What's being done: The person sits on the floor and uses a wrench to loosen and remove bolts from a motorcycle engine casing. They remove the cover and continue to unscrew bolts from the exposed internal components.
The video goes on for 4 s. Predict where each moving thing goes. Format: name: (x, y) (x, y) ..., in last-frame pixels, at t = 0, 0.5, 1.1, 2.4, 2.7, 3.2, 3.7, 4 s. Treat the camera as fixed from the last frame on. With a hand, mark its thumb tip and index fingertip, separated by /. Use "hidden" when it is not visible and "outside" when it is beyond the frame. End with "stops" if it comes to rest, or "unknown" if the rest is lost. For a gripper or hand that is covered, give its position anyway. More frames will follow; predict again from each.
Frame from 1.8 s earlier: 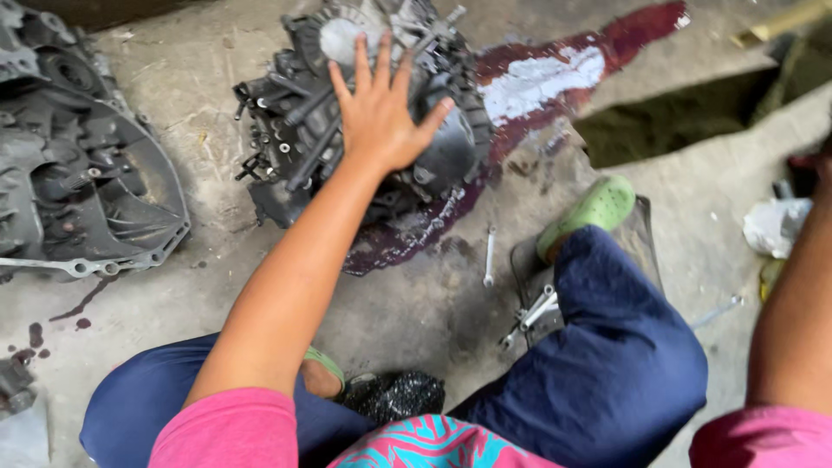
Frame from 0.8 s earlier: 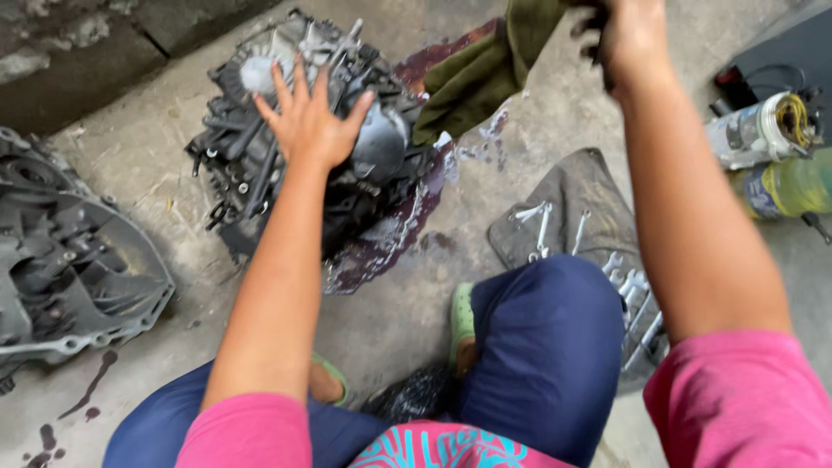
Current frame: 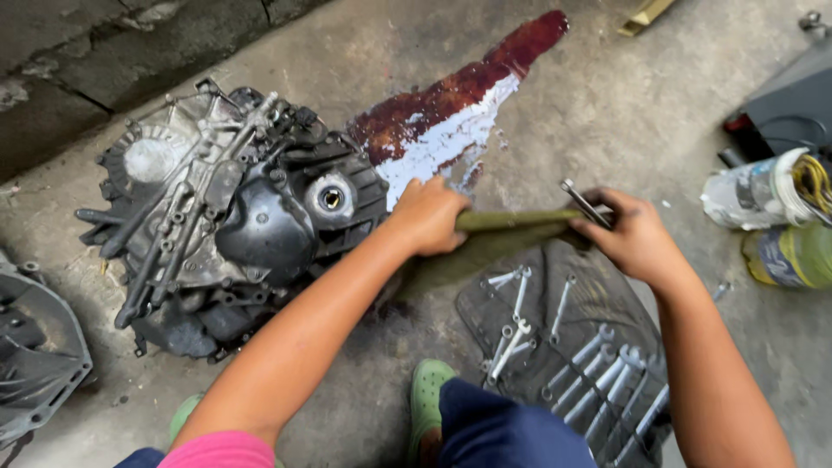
olive green cloth: (501, 241) (570, 115) (499, 204) (488, 261) stops
small silver wrench: (585, 205) (732, 102) (583, 264) (562, 315) (547, 311) hidden hidden hidden
grey tool roll with wrenches: (566, 338) (566, 338) (566, 338) (566, 338) (566, 338) (627, 349) (605, 351) (607, 392)
left hand: (457, 237)/(458, 213) (471, 92)/(478, 65) (453, 274)/(460, 264) (407, 373)/(411, 355) (326, 360)/(320, 342) (312, 383)/(305, 373) (316, 387)/(309, 382) (316, 391)/(306, 382)
right hand: (576, 226)/(582, 208) (699, 130)/(708, 125) (574, 265)/(586, 258) (555, 312)/(566, 309) (539, 305)/(547, 304) (609, 405)/(625, 430) (628, 418)/(675, 448) outside

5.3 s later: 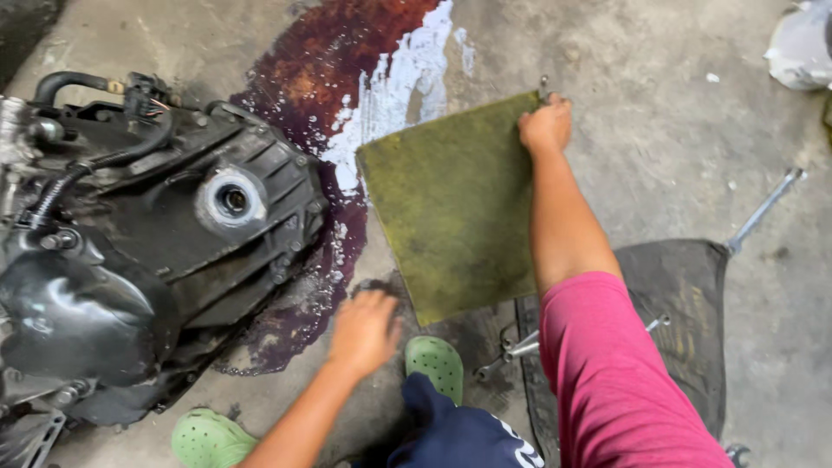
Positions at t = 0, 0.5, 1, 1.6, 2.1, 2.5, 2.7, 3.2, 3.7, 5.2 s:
olive green cloth: (458, 208) (465, 151) (489, 157) (491, 149) (487, 166) (485, 167) (483, 169) (482, 177) (418, 203) (418, 203)
small silver wrench: (543, 88) (540, 26) (608, 156) (494, 267) (496, 307) (495, 304) (498, 307) (493, 312) (446, 214) (132, 167)
left hand: (394, 329)/(389, 310) (469, 311)/(474, 279) (408, 164)/(408, 161) (409, 183)/(411, 172) (403, 206)/(406, 196) (411, 223)/(412, 219) (408, 225)/(409, 219) (405, 230)/(405, 222) (295, 356)/(285, 342) (11, 191)/outside
right hand: (525, 109)/(546, 96) (526, 35)/(557, 3) (593, 150)/(611, 142) (484, 265)/(490, 248) (487, 305)/(496, 287) (486, 303)/(492, 289) (486, 306)/(493, 292) (481, 314)/(492, 302) (426, 228)/(450, 228) (119, 194)/(157, 171)

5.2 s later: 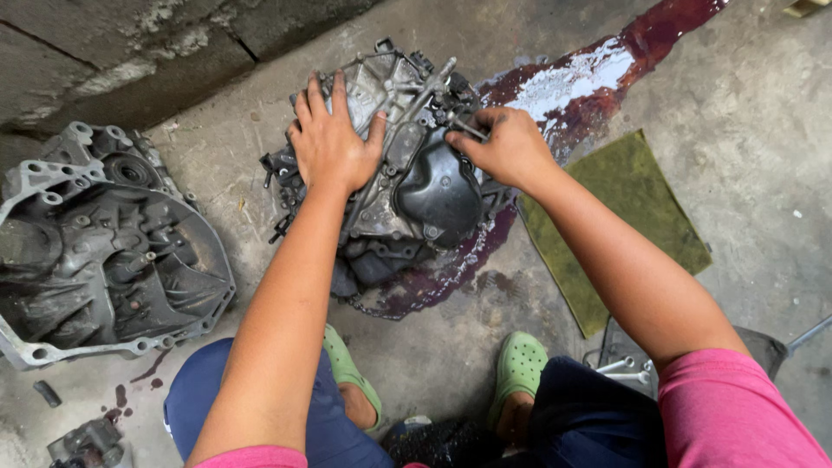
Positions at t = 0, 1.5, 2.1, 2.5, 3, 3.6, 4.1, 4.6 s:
small silver wrench: (468, 129) (468, 111) (473, 104) (470, 103) (466, 107) (461, 115) (464, 107) (475, 94)
small steel bolt: (449, 138) (447, 134) (450, 138) (446, 130) (451, 136) (448, 136) (451, 135) (454, 122)
right hand: (455, 142)/(474, 137) (455, 139)/(471, 133) (456, 140)/(464, 129) (454, 136)/(465, 126) (457, 136)/(460, 124) (455, 137)/(465, 124) (456, 135)/(465, 126) (463, 119)/(465, 111)

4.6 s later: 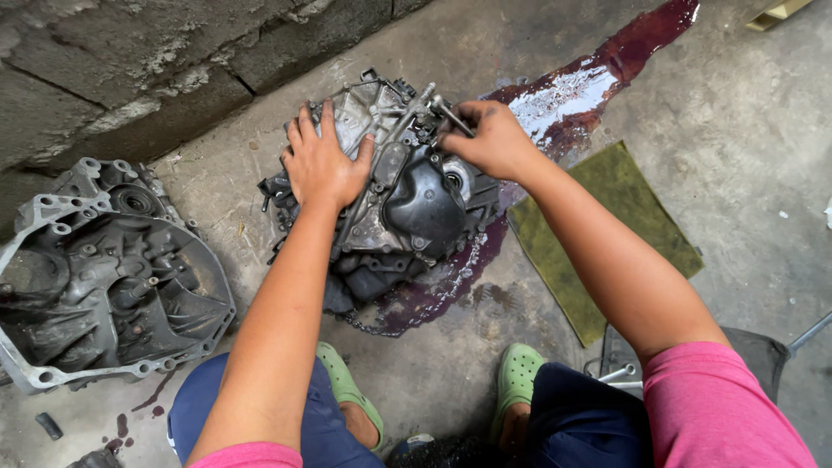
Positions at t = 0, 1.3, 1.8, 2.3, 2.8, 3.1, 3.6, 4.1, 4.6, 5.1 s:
small silver wrench: (454, 117) (536, 213) (531, 214) (564, 250) (554, 272) (520, 239) hidden hidden hidden hidden
small steel bolt: (437, 143) (526, 219) (520, 221) (519, 216) (519, 216) hidden hidden hidden hidden hidden
small steel bolt: hidden (420, 248) (420, 248) (420, 248) (420, 248) (420, 248) (416, 244) (412, 240) stops
left hand: (370, 140)/(323, 101) (364, 148)/(320, 108) (362, 150)/(319, 109) (365, 148)/(321, 108) (369, 146)/(323, 107) (372, 145)/(325, 106) (381, 140)/(333, 103) (360, 170)/(307, 127) stops
right hand: (445, 140)/(447, 133) (521, 211)/(532, 217) (517, 215)/(530, 216) (558, 246)/(568, 243) (548, 270)/(556, 263) (507, 240)/(518, 239) (414, 247)/(433, 241) (416, 250)/(434, 235) (412, 241)/(431, 224) (414, 243)/(421, 223)

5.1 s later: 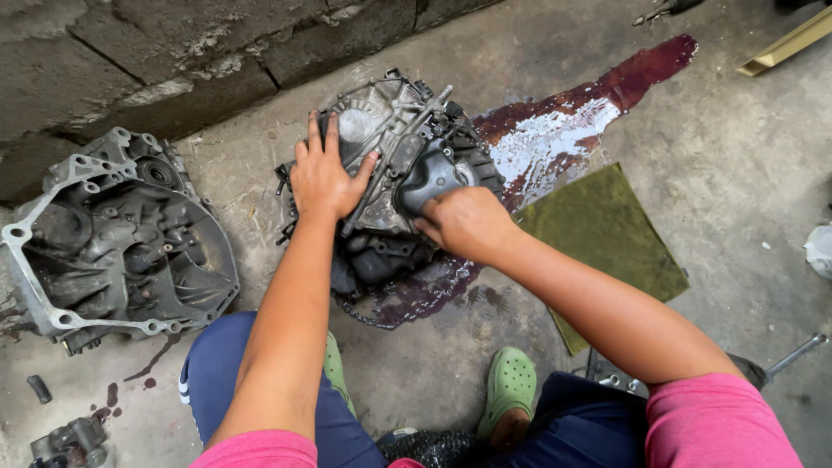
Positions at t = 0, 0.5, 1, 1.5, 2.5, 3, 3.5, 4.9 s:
small steel bolt: (419, 222) (425, 225) (419, 226) (425, 228) (422, 227) (424, 230) (424, 229) (534, 226)
right hand: (424, 230)/(431, 212) (428, 238)/(432, 211) (422, 235)/(429, 214) (431, 239)/(418, 208) (424, 234)/(430, 218) (432, 244)/(421, 222) (429, 235)/(427, 217) (534, 226)/(536, 218)

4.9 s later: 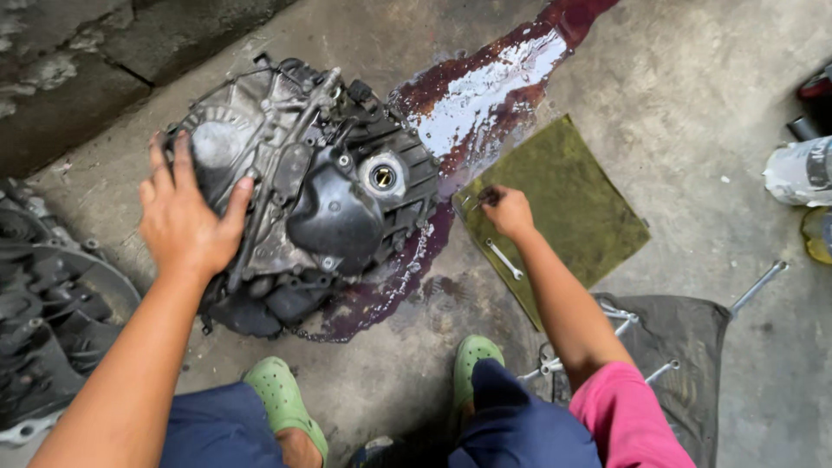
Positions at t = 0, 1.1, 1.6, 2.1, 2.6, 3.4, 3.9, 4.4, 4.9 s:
black metal engine cover: (334, 214) (334, 214) (334, 214) (334, 214) (334, 214) (319, 218) (382, 166) (492, 188) (539, 243)
left hand: (249, 184)/(179, 134) (243, 191)/(171, 141) (243, 191)/(172, 141) (242, 190)/(171, 141) (242, 191)/(171, 141) (257, 171)/(183, 126) (261, 170)/(186, 124) (256, 172)/(184, 126) (253, 178)/(180, 133)
right hand: (479, 201)/(479, 191) (466, 201)/(471, 190) (465, 200)/(474, 199) (470, 211)/(477, 205) (469, 207)/(478, 199) (320, 260)/(334, 180) (370, 217)/(427, 132) (524, 215)/(513, 174) (580, 257)/(541, 230)

